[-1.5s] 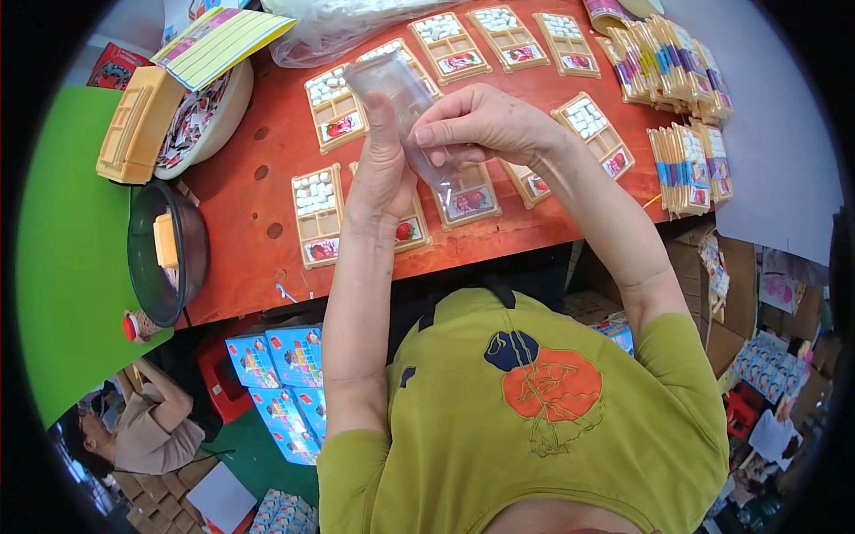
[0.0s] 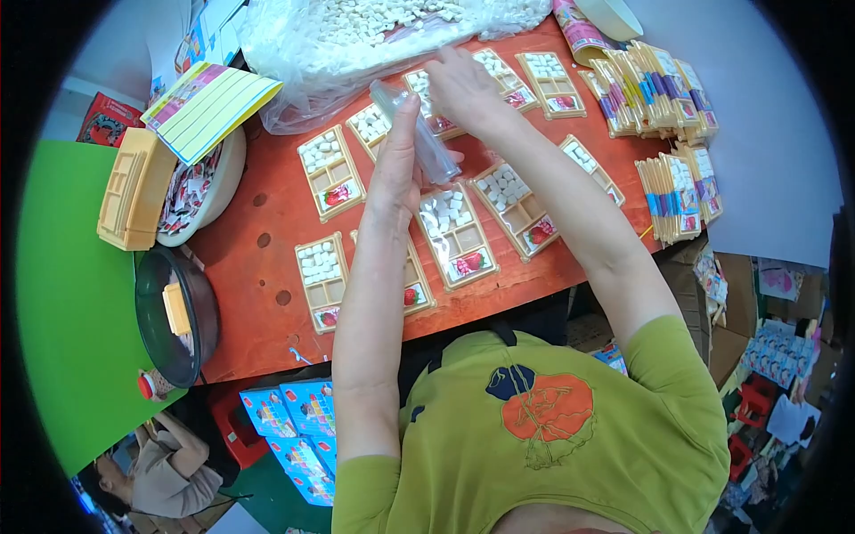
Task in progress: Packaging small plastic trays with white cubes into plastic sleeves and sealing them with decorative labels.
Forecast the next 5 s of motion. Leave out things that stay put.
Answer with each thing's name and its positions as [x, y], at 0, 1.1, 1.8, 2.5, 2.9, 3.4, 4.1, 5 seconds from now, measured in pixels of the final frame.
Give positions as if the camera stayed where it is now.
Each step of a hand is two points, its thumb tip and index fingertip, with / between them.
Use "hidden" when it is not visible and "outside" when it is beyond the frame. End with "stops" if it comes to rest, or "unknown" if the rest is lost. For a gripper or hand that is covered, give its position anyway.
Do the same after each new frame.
stack of clear plastic lids: [417, 133] [342, 189] [341, 178] [362, 181] [322, 199] [331, 228] [317, 230] [294, 243]
clear plastic lid: [430, 101] [449, 110] stops
clear plastic lid: hidden hidden [368, 126] [378, 124] [379, 131] [382, 131] [377, 142] [377, 142]
left hand: [410, 94]/[440, 124] [337, 177]/[381, 178] [333, 147]/[350, 155] [349, 147]/[370, 148] [315, 171]/[332, 167] [325, 206]/[339, 197] [287, 219]/[331, 200] [278, 242]/[315, 218]
right hand: [434, 84]/[438, 77] [369, 211]/[366, 222] [405, 118]/[397, 120] [394, 154]/[397, 139] [360, 168]/[381, 138] [376, 151]/[392, 110] [338, 192]/[337, 176] [318, 270]/[325, 273]

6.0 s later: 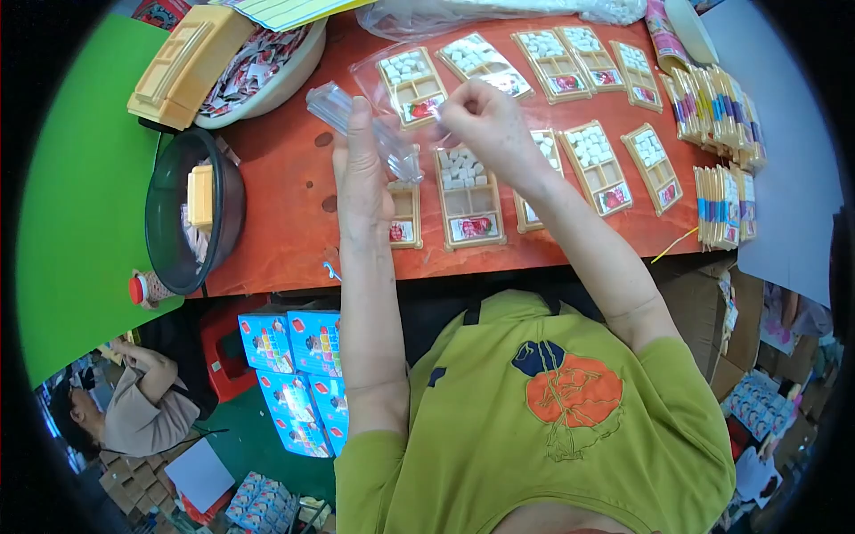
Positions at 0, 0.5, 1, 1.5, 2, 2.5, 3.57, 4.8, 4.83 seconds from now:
stack of clear plastic lids: [365, 131] [354, 105] [356, 108] [288, 187] [280, 208] [279, 221] stops
clear plastic lid: [397, 91] [415, 82] [414, 86] [416, 93] [416, 93] [416, 93] [408, 92] [407, 81] [406, 82]
left hand: [358, 101]/[382, 106] [356, 70]/[361, 90] [346, 75]/[374, 97] [276, 166]/[309, 173] [307, 209]/[248, 216] [381, 111]/[367, 107] [409, 110]/[380, 96] [423, 121]/[399, 95] [422, 121]/[399, 95]
right hand: [443, 111]/[444, 114] [444, 80]/[439, 72] [407, 78]/[408, 62] [473, 32]/[465, 26] [465, 105]/[460, 93] [427, 102]/[445, 80] [426, 94]/[440, 94] [429, 87]/[429, 93] [429, 88]/[428, 93]

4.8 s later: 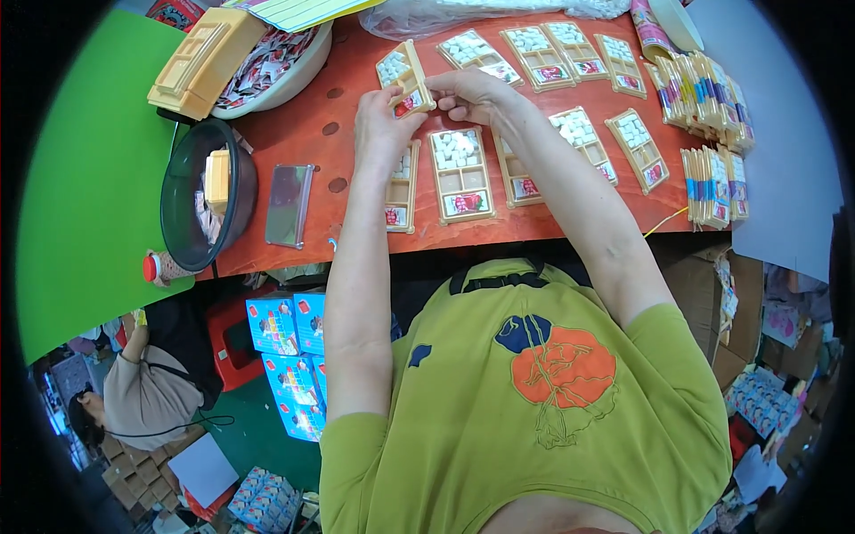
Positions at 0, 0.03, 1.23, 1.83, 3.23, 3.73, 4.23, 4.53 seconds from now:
clear plastic lid: [403, 77] [403, 79] [410, 72] [407, 74] [372, 73] [343, 96] stops
left hand: [420, 113]/[397, 91] [418, 113]/[397, 91] [414, 112]/[413, 110] [396, 97]/[369, 90] [364, 110]/[369, 114] [334, 138]/[337, 140] [343, 128]/[345, 133] [343, 126]/[344, 131]
right hand: [424, 83]/[425, 88] [424, 84]/[424, 88] [423, 102]/[423, 87] [425, 106]/[426, 89] outside outside [452, 3]/outside [408, 68]/[400, 65]

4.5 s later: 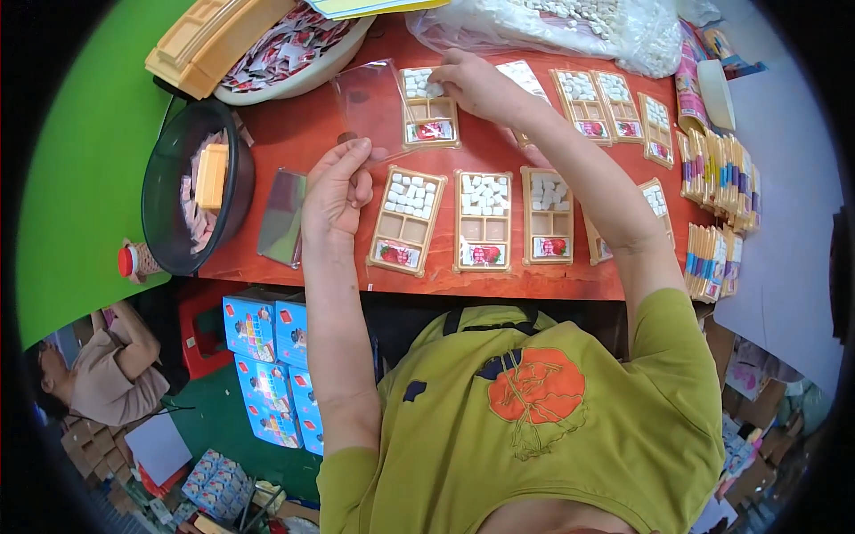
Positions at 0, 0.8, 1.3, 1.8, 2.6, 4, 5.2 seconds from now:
clear plastic lid: [373, 111] [371, 114] [438, 99] [416, 106] [415, 110] [419, 100] hidden
left hand: [364, 141]/[363, 145] [368, 142]/[368, 146] [427, 113]/[422, 115] [388, 123]/[377, 120] [400, 137]/[389, 123] [432, 119]/[421, 96] [205, 234]/[207, 222]
right hand: [443, 85]/[434, 79] [433, 76]/[430, 69] [559, 14]/[561, 1] [409, 85]/[410, 62] [394, 90]/[395, 64] [427, 82]/[419, 67] [215, 184]/[200, 145]

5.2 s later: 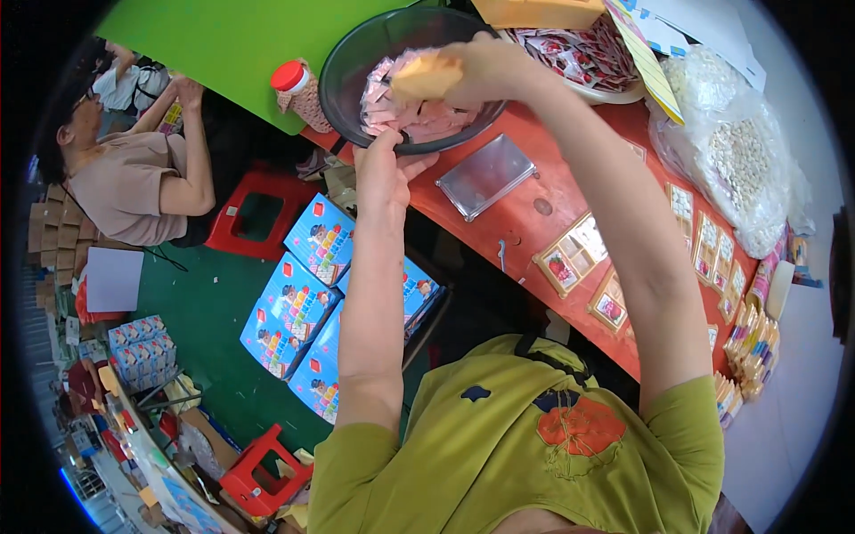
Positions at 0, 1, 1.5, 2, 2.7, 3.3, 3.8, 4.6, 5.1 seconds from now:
dark bowl of pink packets: [412, 80] [439, 137] [436, 92] [427, 100] [380, 262] [376, 259] [372, 262] [365, 256] [411, 157]
small stack of empty tan trays: [427, 76] [631, 78] [481, 50] [501, 32] [462, 91] [423, 107] [423, 107] [441, 80] [473, 85]
small pink packet: hidden hidden hidden hidden [484, 64] [479, 77] [474, 88] hidden hidden
left hand: [403, 125]/[404, 118] [405, 219]/[394, 185] [420, 143]/[415, 132] [408, 165]/[401, 146] [350, 354]/[341, 317] [354, 352]/[333, 312] [352, 352]/[332, 316] [347, 351]/[322, 310] [389, 235]/[377, 203]
right hand: [452, 97]/[453, 55] [644, 111]/[639, 89] [498, 83]/[495, 36] [526, 76]/[533, 21] [467, 125]/[483, 86] [478, 90]/[457, 63] [482, 81]/[476, 80] [451, 117]/[455, 76] [503, 115]/[504, 78]

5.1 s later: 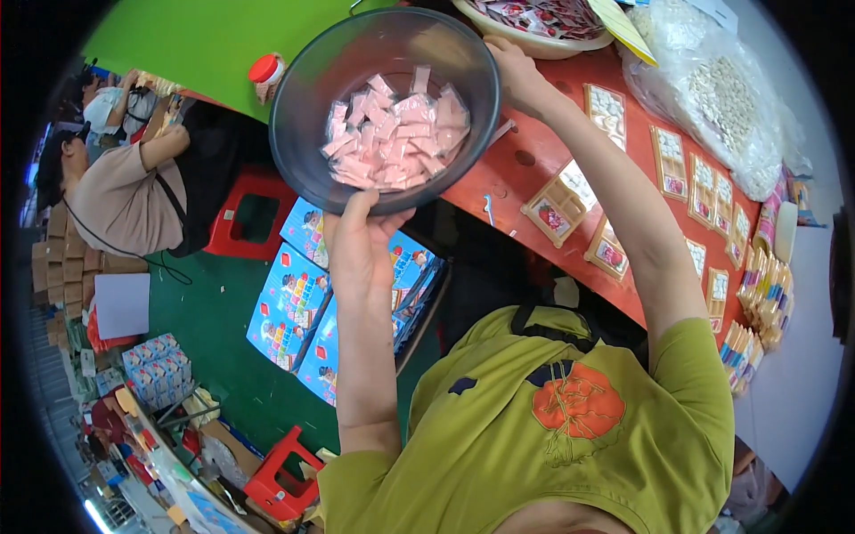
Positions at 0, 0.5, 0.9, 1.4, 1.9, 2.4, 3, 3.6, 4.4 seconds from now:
dark bowl of pink packets: [385, 112] [387, 62] [402, 55] stops
small stack of empty tan trays: [444, 56] [476, 57] [476, 57] [476, 57] [460, 41] [486, 49] [554, 86] [440, 52] [440, 52]
left hand: [371, 191]/[359, 167] [386, 105]/[391, 101] [401, 91]/[407, 88] [516, 100]/[498, 75] [506, 61]/[466, 49] [518, 67]/[486, 59] [570, 115]/[530, 90] [399, 20]/[356, 30] [301, 132]/[315, 143]
right hand: [475, 77]/[471, 43] [602, 129]/[593, 118] [632, 186]/[625, 170] [665, 264]/[661, 252] [660, 275]/[657, 265] [662, 275]/[657, 263] [653, 268]/[646, 255] [642, 258]/[637, 249] [628, 245]/[623, 234]

